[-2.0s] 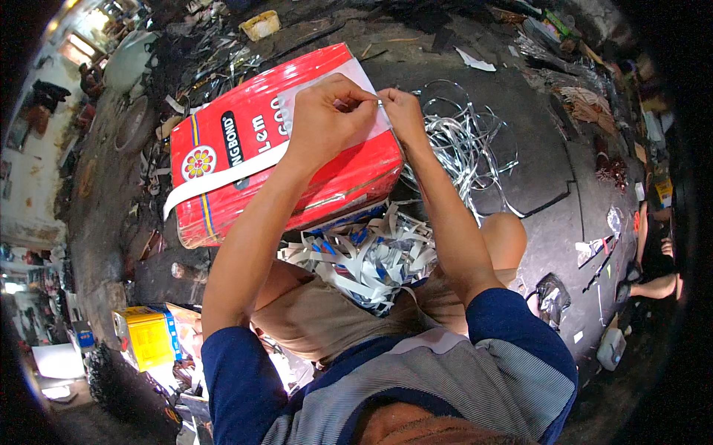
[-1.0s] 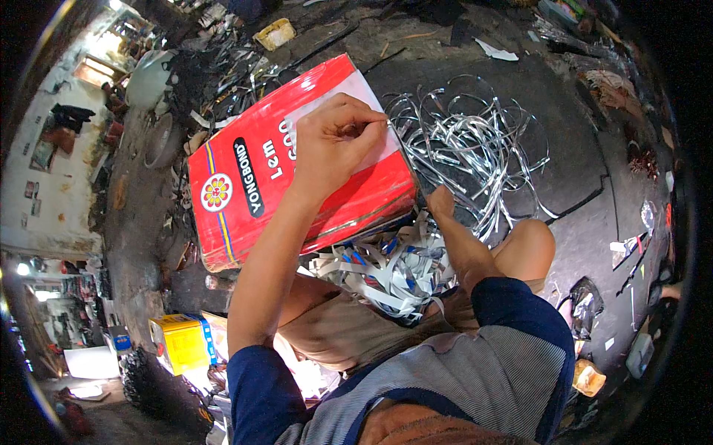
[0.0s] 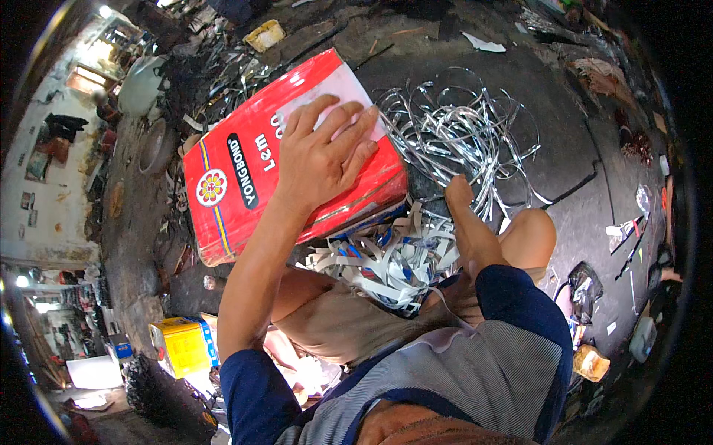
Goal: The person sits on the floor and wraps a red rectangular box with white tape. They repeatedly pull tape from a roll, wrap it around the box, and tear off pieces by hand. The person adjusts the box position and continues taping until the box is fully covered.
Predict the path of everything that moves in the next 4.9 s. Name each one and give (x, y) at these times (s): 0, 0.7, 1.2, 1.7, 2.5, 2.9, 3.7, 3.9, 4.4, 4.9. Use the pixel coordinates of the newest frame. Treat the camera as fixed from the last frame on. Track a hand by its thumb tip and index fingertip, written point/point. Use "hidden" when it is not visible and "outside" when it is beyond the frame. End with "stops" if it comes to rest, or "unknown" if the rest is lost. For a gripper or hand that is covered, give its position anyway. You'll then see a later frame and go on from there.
white and silver strip: hidden hidden (404, 205) (452, 204) (253, 185) (246, 182) (250, 183) (251, 184) (250, 185) (257, 188)
left hand: (369, 143)/(373, 111) (379, 140)/(375, 95) (371, 133)/(375, 97) (456, 204)/(464, 159) (219, 177)/(197, 158) (356, 130)/(347, 118) (359, 133)/(352, 126) (355, 132)/(351, 127) (352, 130)/(348, 125) (370, 114)/(366, 114)
right hand: (455, 180)/(459, 181) (406, 205)/(410, 198) (434, 173)/(437, 174) (438, 210)/(446, 193) (348, 123)/(345, 100) (365, 123)/(365, 112) (376, 123)/(372, 112) (372, 122)/(375, 116) (367, 102)/(380, 104) (385, 96)/(401, 114)

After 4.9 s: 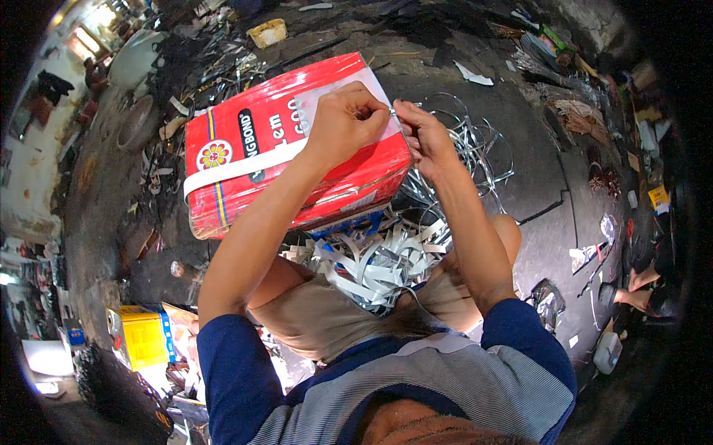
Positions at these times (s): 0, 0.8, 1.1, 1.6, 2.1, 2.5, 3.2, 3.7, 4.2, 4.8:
white and silver strip: (262, 162) (264, 168) (276, 168) (384, 163) (400, 162) (418, 178) hidden hidden hidden hidden
white and silver strip: hidden hidden hidden hidden hidden hidden hidden (389, 210) (375, 220) (249, 157)
left hand: (383, 113)/(379, 113) (379, 114)/(379, 112) (377, 112)/(378, 109) (374, 118)/(378, 112) (372, 127)/(384, 114) (377, 149)/(381, 118) (401, 160)/(394, 97) (386, 152)/(400, 108) (354, 198)/(355, 151) (136, 183)/(119, 163)
right hand: (397, 101)/(407, 119) (383, 114)/(381, 117) (385, 150)/(383, 151) (396, 198)/(402, 195) (417, 192)/(422, 192) (426, 191)/(432, 191) (393, 213)/(400, 220) (401, 195)/(405, 196) (372, 253)/(356, 222) (347, 127)/(352, 121)

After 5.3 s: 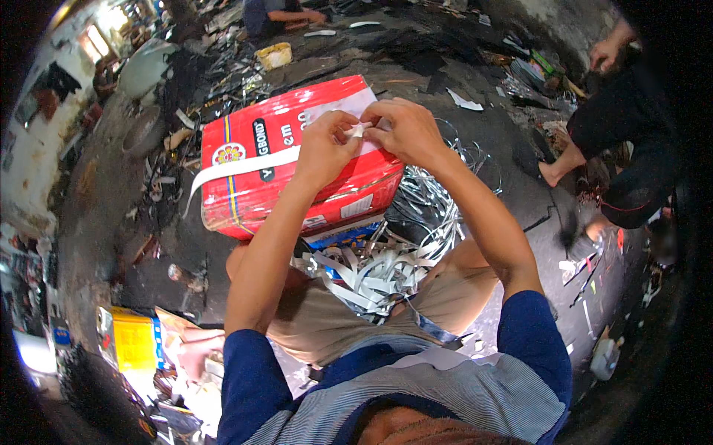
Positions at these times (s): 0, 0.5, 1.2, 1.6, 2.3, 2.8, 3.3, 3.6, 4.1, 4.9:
white and silver strip: (262, 162) (263, 163) (263, 160) (264, 161) (273, 164) (273, 163) (286, 180) (390, 172) (388, 175) hidden
left hand: (357, 136)/(355, 123) (362, 140)/(362, 134) (357, 133)/(355, 131) (360, 133)/(358, 132) (385, 124)/(381, 125) (381, 123)/(379, 124) (380, 128)/(380, 126) (380, 129)/(381, 127) (379, 129)/(383, 120) (378, 144)/(385, 116)
right hand: (369, 134)/(370, 121) (374, 140)/(378, 134) (377, 129)/(379, 123) (376, 126)/(386, 119) (394, 120)/(399, 129) (381, 92)/(387, 101) (380, 171)/(378, 174) (391, 206)/(393, 206) (398, 209)/(402, 210) (411, 216)/(405, 216)

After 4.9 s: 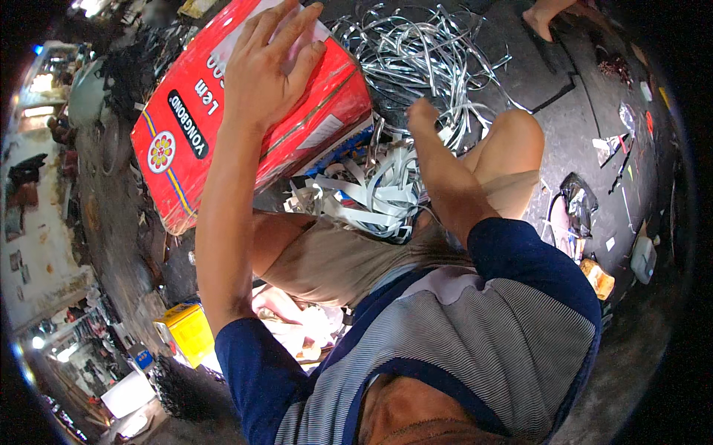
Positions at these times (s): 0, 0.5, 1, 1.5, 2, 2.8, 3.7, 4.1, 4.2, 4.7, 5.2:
white and silver strip: hidden (372, 132) (394, 303) (202, 250) (192, 171) (202, 134) (198, 126) (201, 127) (201, 128) (205, 120) (211, 119)
left hand: (318, 44)/(315, 4) (306, 43)/(312, 7) (396, 267)/(396, 230) (92, 310)/(97, 302) (100, 209)/(106, 209) (307, 38)/(296, 31) (301, 37)/(296, 32) (300, 39)/(296, 38) (300, 39)/(296, 38) (305, 25)/(302, 24) (320, 13)/(317, 15)
right hand: (419, 99)/(412, 101) (362, 137)/(372, 135) (409, 281)/(409, 266) (370, 207)/(367, 197) (364, 133)/(372, 128) (317, 31)/(313, 17) (320, 24)/(314, 14) (321, 24)/(323, 17) (319, 25)/(323, 15) outside/(334, 9) outside/(348, 14)

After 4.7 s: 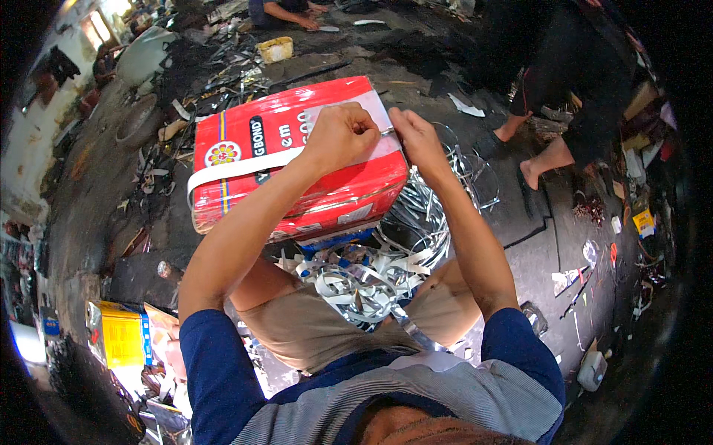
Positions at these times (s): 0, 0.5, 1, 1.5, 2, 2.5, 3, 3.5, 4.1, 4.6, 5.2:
white and silver strip: (265, 162) (271, 165) (269, 169) (289, 173) (391, 176) (389, 184) (394, 192) hidden hidden hidden hidden
white and silver strip: hidden hidden hidden hidden hidden hidden hidden hidden hidden (418, 285) (421, 308)
tangled bunch of white strips: (359, 286) (359, 286) (359, 286) (359, 286) (359, 286) (359, 286) (359, 286) (359, 286) (378, 281) (401, 315) (395, 311)
left hand: (373, 134)/(369, 133) (386, 131)/(383, 131) (383, 132)/(382, 131) (390, 130)/(390, 129) (381, 133)/(384, 131) (378, 143)/(389, 132) (373, 149)/(384, 136) (396, 170)/(405, 126) (394, 253)/(410, 227) (386, 284)/(391, 278) (378, 307)/(380, 280)
right hand: (386, 118)/(392, 131) (404, 121)/(399, 139) (387, 118)/(386, 124) (385, 176)/(384, 179) (389, 211)/(392, 213) (397, 214)/(402, 214) (415, 214)/(419, 213) (425, 227)/(425, 232) (340, 299)/(344, 297) (438, 227)/(443, 218) (427, 256)/(420, 239)

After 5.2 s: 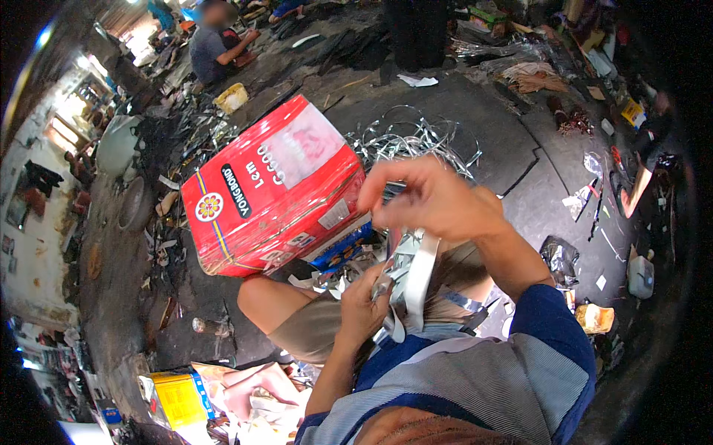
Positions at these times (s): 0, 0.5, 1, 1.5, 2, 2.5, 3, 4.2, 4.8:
white and silver strip: (419, 273) (375, 277) (255, 211) (250, 196) (239, 202) (237, 201) (236, 205) (242, 204) (261, 203)
tangled bunch of white strips: (396, 284) (391, 296) (377, 272) stops
left hand: (390, 289)/(383, 264) (389, 275)/(337, 227) (195, 253)/(202, 267) (218, 175)/(207, 154) (322, 144)/(316, 139) (325, 147)/(320, 143) (323, 145)/(319, 146) (332, 131)/(331, 132) (331, 134)/(331, 133)
right hand: (384, 218)/(373, 206) (376, 282)/(354, 264) (332, 173)/(337, 171) (321, 145)/(321, 137) (331, 138)/(330, 130) (335, 140)/(333, 133) (334, 135)/(335, 132) (349, 108)/(348, 132) (350, 150)/(351, 155)

